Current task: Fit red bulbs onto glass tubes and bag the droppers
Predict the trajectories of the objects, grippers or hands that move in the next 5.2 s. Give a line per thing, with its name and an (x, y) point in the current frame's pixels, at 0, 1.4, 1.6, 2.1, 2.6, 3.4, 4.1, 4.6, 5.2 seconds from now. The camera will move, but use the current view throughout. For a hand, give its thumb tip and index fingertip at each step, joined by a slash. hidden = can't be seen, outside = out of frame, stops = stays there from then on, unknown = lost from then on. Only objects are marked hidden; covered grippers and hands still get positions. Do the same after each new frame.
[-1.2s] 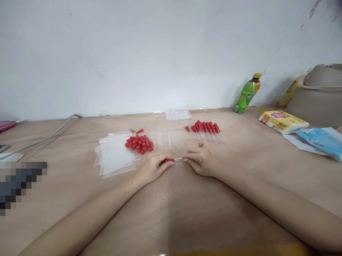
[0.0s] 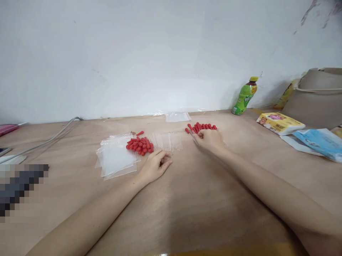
red rubber bulb: (140, 133) hidden (142, 133) (144, 124) (166, 162) (166, 159) (167, 162) (169, 161) (170, 160)
clear glass tube: hidden hidden hidden (179, 145) (185, 145) (178, 158) (177, 161) (179, 160) (179, 158)
left hand: (171, 161)/(171, 158) (147, 136)/(147, 137) (141, 131)/(142, 129) (144, 126)/(144, 123) (168, 165)/(166, 162) (169, 161)/(171, 158) (169, 163)/(171, 163) (172, 163)/(174, 161) (171, 162)/(174, 158)
right hand: (195, 135)/(198, 141) (186, 144)/(190, 148) (183, 141)/(185, 144) (182, 140)/(185, 142) (188, 149)/(186, 147) (184, 160)/(181, 160) (183, 160)/(179, 161) (183, 158)/(182, 161) (184, 160)/(179, 159)

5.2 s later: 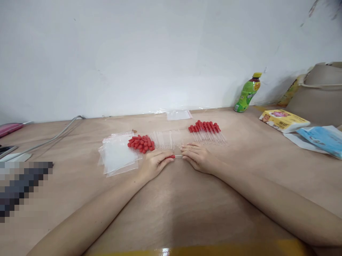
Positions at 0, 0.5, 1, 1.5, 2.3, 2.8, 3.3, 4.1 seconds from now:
red rubber bulb: (171, 157) (171, 160) (171, 160) (194, 122) hidden hidden hidden hidden
clear glass tube: (180, 156) (179, 158) (179, 158) (200, 130) hidden hidden hidden hidden
clear glass tube: hidden hidden hidden hidden hidden (180, 141) (188, 143) (185, 144)
left hand: (172, 159)/(175, 155) (173, 162)/(175, 159) (173, 162)/(175, 159) (170, 159)/(173, 154) (170, 160)/(172, 160) (170, 160)/(171, 161) (144, 134)/(147, 135) (137, 135)/(142, 136)
right hand: (185, 157)/(180, 157) (183, 160)/(181, 162) (181, 159)/(179, 161) (197, 130)/(201, 138) (187, 133)/(190, 138) (184, 136)/(185, 137) (195, 148)/(190, 144) (194, 148)/(189, 147)

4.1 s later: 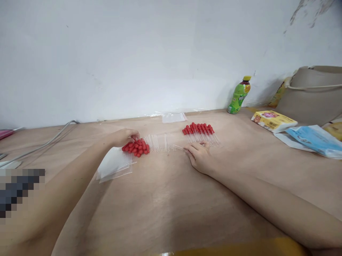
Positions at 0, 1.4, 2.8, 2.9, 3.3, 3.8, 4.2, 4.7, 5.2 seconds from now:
red rubber bulb: (134, 139) (164, 155) (165, 164) (166, 164) (171, 150) (190, 126) hidden hidden hidden
clear glass tube: (180, 146) (176, 154) (176, 162) (176, 162) (181, 153) (194, 134) hidden hidden hidden
left hand: (132, 139)/(137, 140) (166, 158)/(169, 154) (170, 164)/(172, 164) (170, 164)/(172, 164) (167, 161)/(168, 149) (168, 162)/(169, 161) (168, 162)/(169, 163) (168, 162)/(169, 163) (154, 148)/(153, 144)
right hand: (188, 151)/(184, 150) (184, 156)/(183, 157) (179, 160)/(182, 165) (179, 159)/(183, 165) (186, 154)/(187, 157) (193, 133)/(197, 139) (180, 138)/(185, 142) (174, 140)/(178, 141) (184, 147)/(185, 148)

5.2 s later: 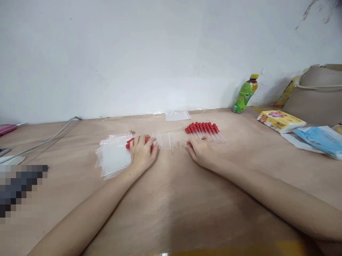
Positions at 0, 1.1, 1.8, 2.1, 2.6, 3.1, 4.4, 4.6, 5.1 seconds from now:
red rubber bulb: hidden (170, 155) (170, 153) (169, 154) (172, 160) (170, 162) (185, 130) stops
clear glass tube: (183, 143) (184, 150) (180, 153) (179, 156) (181, 159) (180, 160) (189, 137) (188, 137) hidden
left hand: (158, 146)/(156, 141) (172, 158)/(168, 155) (172, 157)/(169, 153) (172, 157)/(172, 153) (174, 161)/(177, 161) (175, 162)/(177, 162) (172, 160)/(173, 161) stops
right hand: (189, 145)/(189, 146) (190, 152)/(186, 151) (186, 156)/(183, 155) (185, 160)/(181, 159) (187, 158)/(182, 159) (184, 158)/(183, 162) (188, 134)/(189, 137) (187, 134)/(189, 136) (181, 137)/(185, 139)

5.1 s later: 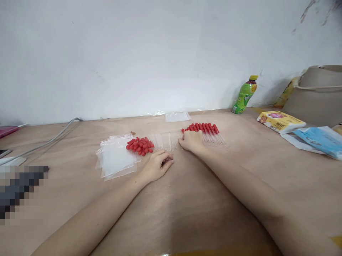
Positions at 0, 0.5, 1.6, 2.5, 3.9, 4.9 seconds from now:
red rubber bulb: hidden hidden (171, 162) (171, 155) (172, 159) (175, 155)
clear glass tube: (180, 140) (184, 138) (188, 148) (183, 157) stops
left hand: (172, 161)/(174, 162) (159, 150)/(156, 150) (167, 165)/(171, 161) (173, 157)/(174, 156) (175, 162)/(177, 160) (173, 160)/(173, 152)
right hand: (182, 138)/(185, 140) (186, 138)/(188, 139) (193, 151)/(192, 149) (189, 160)/(185, 159) (190, 158)/(187, 159) (189, 157)/(190, 160)

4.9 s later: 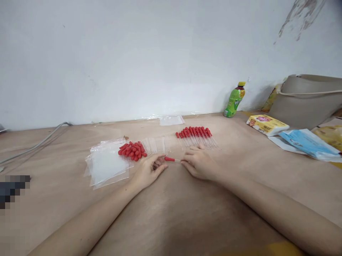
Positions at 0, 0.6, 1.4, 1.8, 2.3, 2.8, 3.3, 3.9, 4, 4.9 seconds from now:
red rubber bulb: (169, 159) (182, 134) hidden hidden hidden hidden hidden hidden hidden hidden
clear glass tube: (179, 161) (185, 140) hidden hidden hidden hidden hidden hidden hidden hidden
clear glass tube: hidden hidden hidden (169, 146) (181, 144) (183, 145) (181, 147) (180, 151) (180, 150) (173, 159)
pile of red rubber bulbs: (133, 151) (133, 151) (133, 151) (133, 151) (139, 150) (144, 149) (147, 149) (143, 150) stops
stack of clear zip bags: (107, 164) (107, 164) (107, 164) (107, 164) (106, 158) (111, 157) stops
left hand: (167, 165)/(168, 157) (168, 167)/(169, 168) (167, 168)/(169, 169) (148, 147)/(147, 148) (142, 143)/(144, 147) (146, 142)/(146, 142) (154, 154)/(156, 152) (149, 146)/(152, 146) unknown
right hand: (183, 161)/(184, 164) (181, 138)/(184, 143) (170, 142)/(174, 145) (172, 144)/(174, 146) (184, 148)/(187, 150) (188, 149)/(190, 151) (187, 151)/(183, 148) (188, 153)/(185, 154) (188, 152)/(185, 153) (180, 160)/(177, 160)

